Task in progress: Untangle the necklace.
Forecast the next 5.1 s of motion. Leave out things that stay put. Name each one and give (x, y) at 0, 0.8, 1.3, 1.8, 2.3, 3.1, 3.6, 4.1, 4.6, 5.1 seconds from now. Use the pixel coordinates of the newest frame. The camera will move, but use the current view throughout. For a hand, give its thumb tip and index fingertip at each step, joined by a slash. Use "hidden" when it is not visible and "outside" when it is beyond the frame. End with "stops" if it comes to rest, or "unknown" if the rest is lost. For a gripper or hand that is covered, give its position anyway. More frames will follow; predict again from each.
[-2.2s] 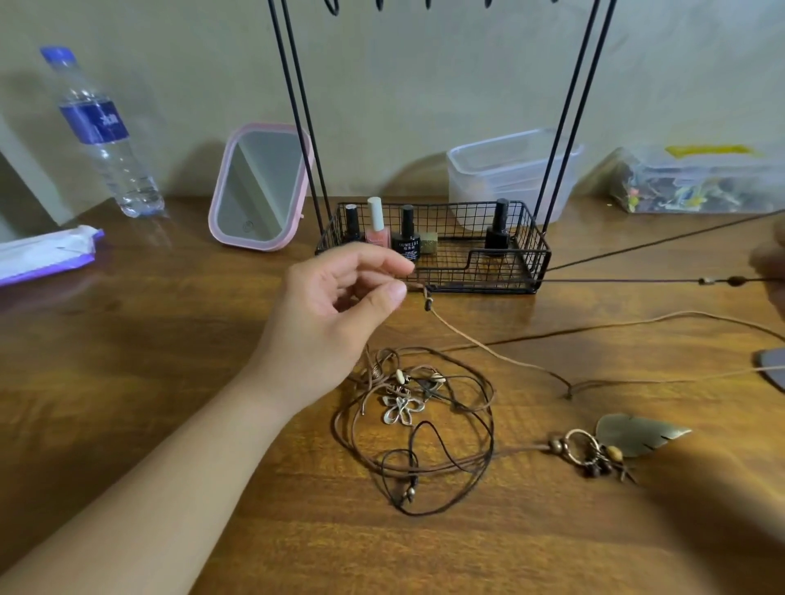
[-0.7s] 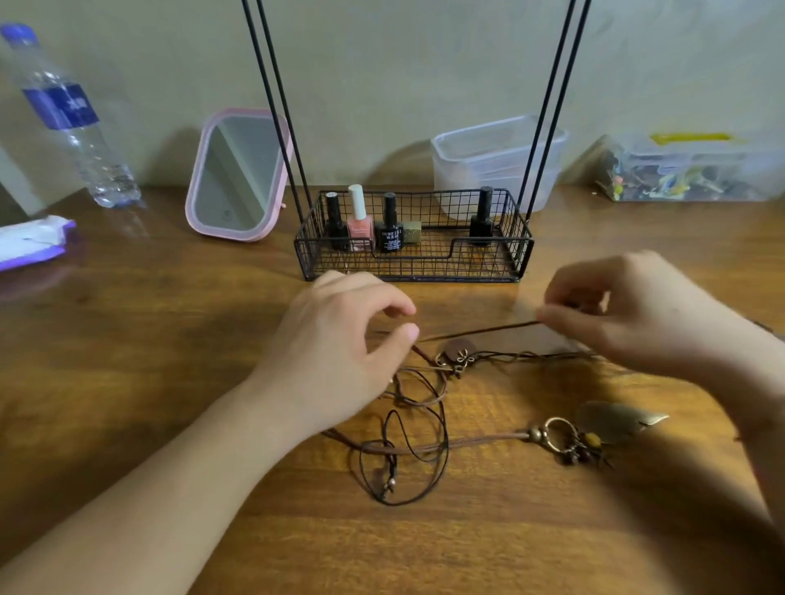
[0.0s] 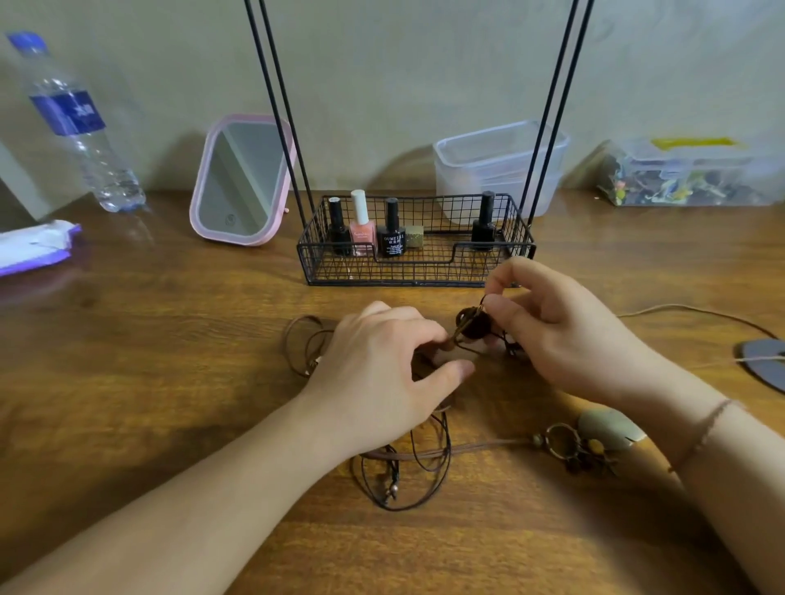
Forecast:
black cord necklace with silver block pendant: (503, 337) (502, 338) (492, 327) (533, 323) (468, 315) (496, 346) (512, 374) (497, 328) (473, 309) (479, 245)
tan cord necklace with large disc pendant: (472, 325) (458, 317) (462, 317) (453, 309) (472, 352) (480, 321) (495, 344) (481, 368) (591, 298) (591, 298)
left hand: (480, 359)/(458, 345) (434, 312)/(461, 301) (427, 343)/(447, 353) (452, 332)/(469, 324) (459, 368)/(468, 352) (452, 334)/(463, 316) (450, 342)/(496, 339) (428, 375)/(464, 349) (428, 305)/(430, 331) (294, 224)/(294, 283)
right hand: (484, 298)/(486, 305) (484, 288)/(488, 295) (479, 298)/(485, 301) (469, 315)/(470, 307) (471, 305)/(485, 307) (511, 271)/(517, 276) (494, 284)/(495, 294) (514, 267)/(514, 278) (503, 304)/(504, 307) (693, 241)/(661, 277)

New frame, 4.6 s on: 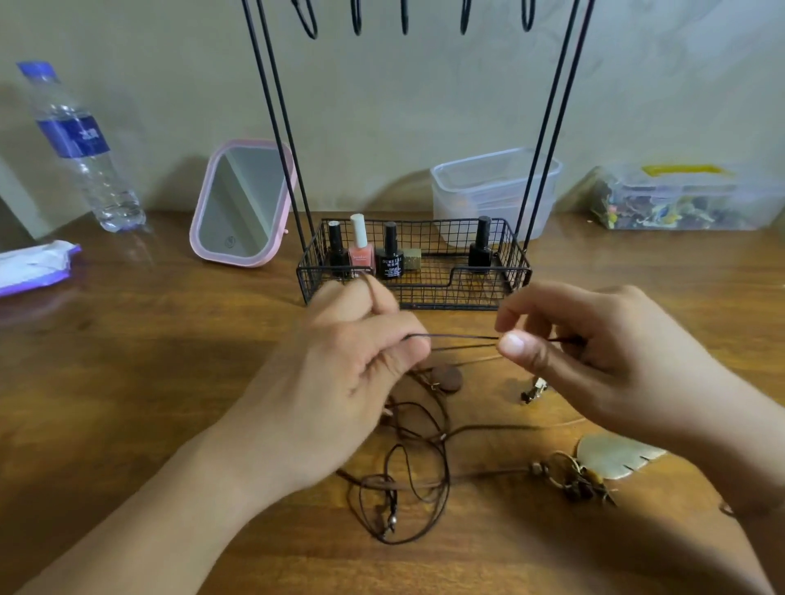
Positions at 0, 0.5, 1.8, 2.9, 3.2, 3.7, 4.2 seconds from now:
black cord necklace with silver block pendant: (472, 339) (480, 275) (392, 328) stops
black cord necklace with flower pendant: (399, 472) (399, 472) (399, 472) (388, 446) (399, 431) (439, 409) (458, 429)
left hand: (428, 335)/(429, 358) (296, 254)/(295, 310) (362, 383)/(371, 357) (352, 402)/(379, 380) (343, 385)/(369, 381) (427, 381)/(446, 369) (425, 391)/(417, 365)
right hand: (502, 335)/(502, 336) (685, 276)/(656, 307) (481, 389)/(475, 360) (423, 374)/(426, 387) (452, 330)/(458, 346) (501, 289)/(489, 291) (446, 388)/(449, 394)

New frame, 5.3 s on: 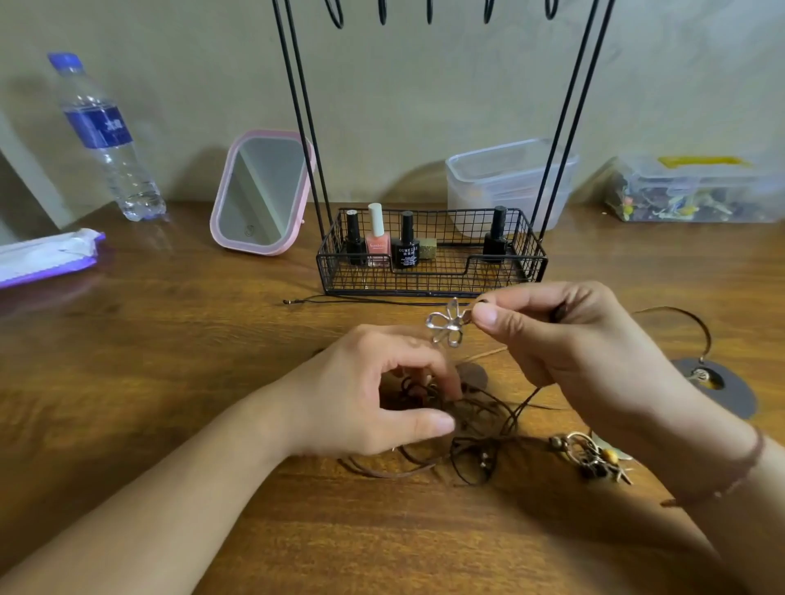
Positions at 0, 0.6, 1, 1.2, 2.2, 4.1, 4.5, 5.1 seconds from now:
black cord necklace with flower pendant: (472, 321) (363, 237) (207, 306) (180, 348) (430, 284) (421, 314) stops
tan cord necklace with large disc pendant: (687, 350) (687, 350) (687, 350) (687, 350) (687, 350) hidden hidden (457, 376)
left hand: (455, 410)/(458, 391) (232, 198)/(240, 209) (114, 220)/(97, 226) (96, 235)/(81, 254) (284, 263)/(299, 281) unknown
right hand: (480, 320)/(470, 335) (523, 308)/(515, 354) (503, 413)/(471, 400) (500, 400)/(478, 397) (578, 254)/(576, 295) unknown

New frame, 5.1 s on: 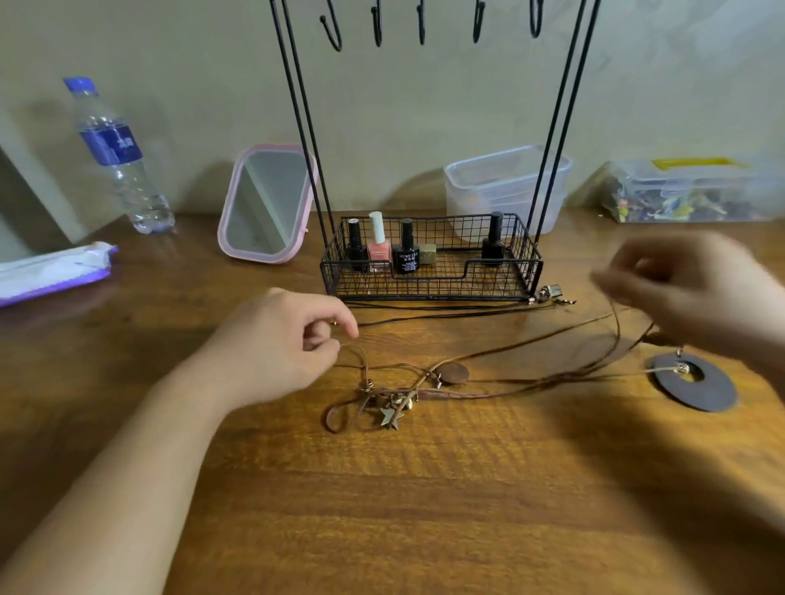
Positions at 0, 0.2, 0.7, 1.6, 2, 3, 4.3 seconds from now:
brown cord necklace with leaf pendant: hidden (488, 395) (443, 353) (466, 315) (438, 302) (402, 317) (444, 379)
tan cord necklace with large disc pendant: (491, 362) (491, 362) (491, 362) (491, 362) (491, 362) (491, 362) (437, 391)

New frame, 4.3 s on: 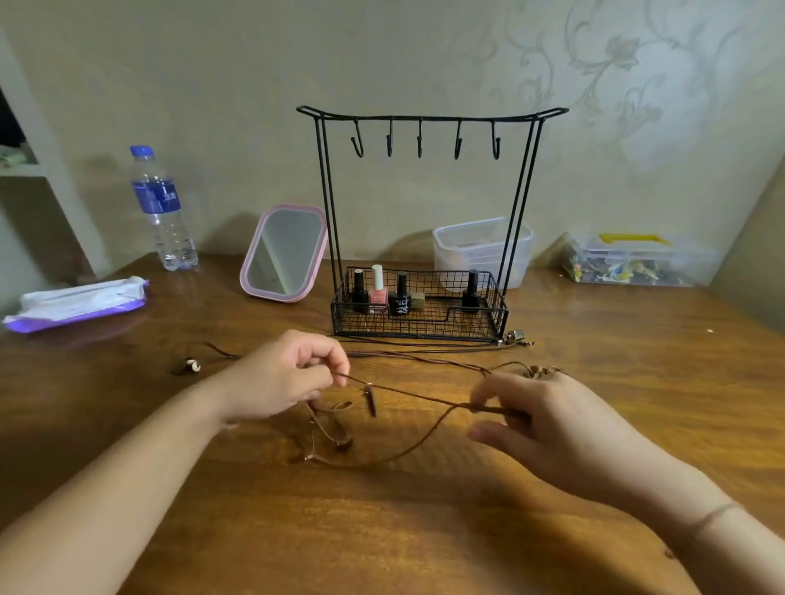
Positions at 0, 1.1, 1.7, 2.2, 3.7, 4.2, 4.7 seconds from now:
brown cord necklace with leaf pendant: (405, 357) (405, 357) (405, 357) (456, 397) (484, 340) (560, 297) (538, 363)
tan cord necklace with large disc pendant: (423, 399) (394, 293) (400, 342) (433, 419) (433, 372) (410, 382) (410, 387)
left hand: (336, 376)/(343, 390) (150, 303)/(160, 334) (206, 300)/(194, 328) (239, 392)/(249, 399) (429, 276)/(439, 289) (399, 293)/(408, 303) (399, 297)/(411, 312)
right hand: (467, 434)/(470, 415) (604, 289)/(594, 309) (590, 267)/(592, 286) (582, 251)/(579, 271) (510, 346)/(512, 370) (748, 187)/(708, 211) (602, 289)/(619, 294)

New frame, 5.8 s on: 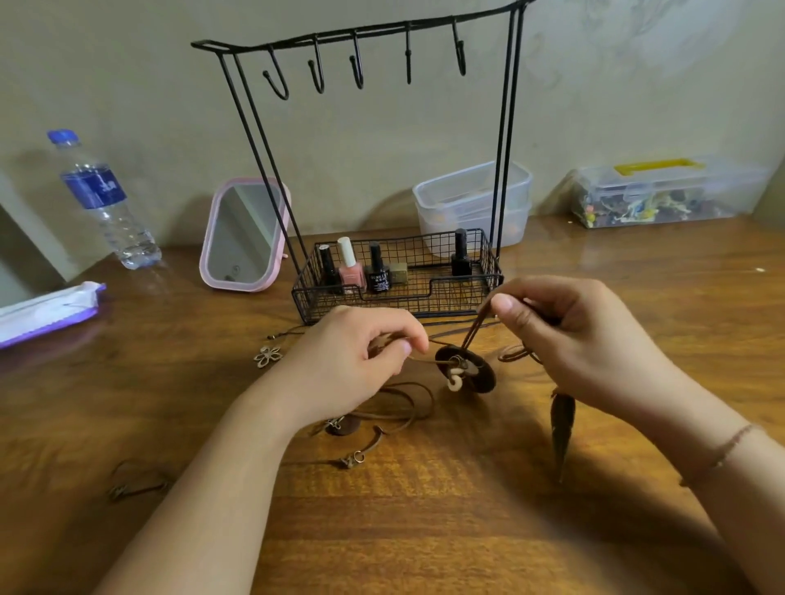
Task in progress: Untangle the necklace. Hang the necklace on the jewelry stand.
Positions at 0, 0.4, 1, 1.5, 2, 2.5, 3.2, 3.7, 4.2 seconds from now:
brown cord necklace with leaf pendant: (503, 319) (493, 356) (555, 324) (490, 341) (394, 344) (372, 373) (365, 378) stops
tan cord necklace with large disc pendant: (411, 393) (455, 387) (503, 499) (392, 464) (392, 464) (392, 464) (370, 438) (338, 443) (326, 441)
left hand: (409, 341)/(430, 349) (441, 405)/(479, 379) (490, 509)/(532, 468) (494, 336)/(487, 314) (176, 271)/(186, 293) (220, 375)/(213, 381) (238, 450)/(220, 461) (148, 473)/(154, 464) (260, 329)/(259, 316)
right hand: (491, 302)/(479, 315) (465, 325)/(467, 349) (554, 244)/(540, 244) (481, 309)/(459, 306) (529, 322)/(540, 312) (492, 368)/(493, 361) (510, 422)/(516, 409) (529, 451)/(539, 436) (415, 348)/(415, 339)

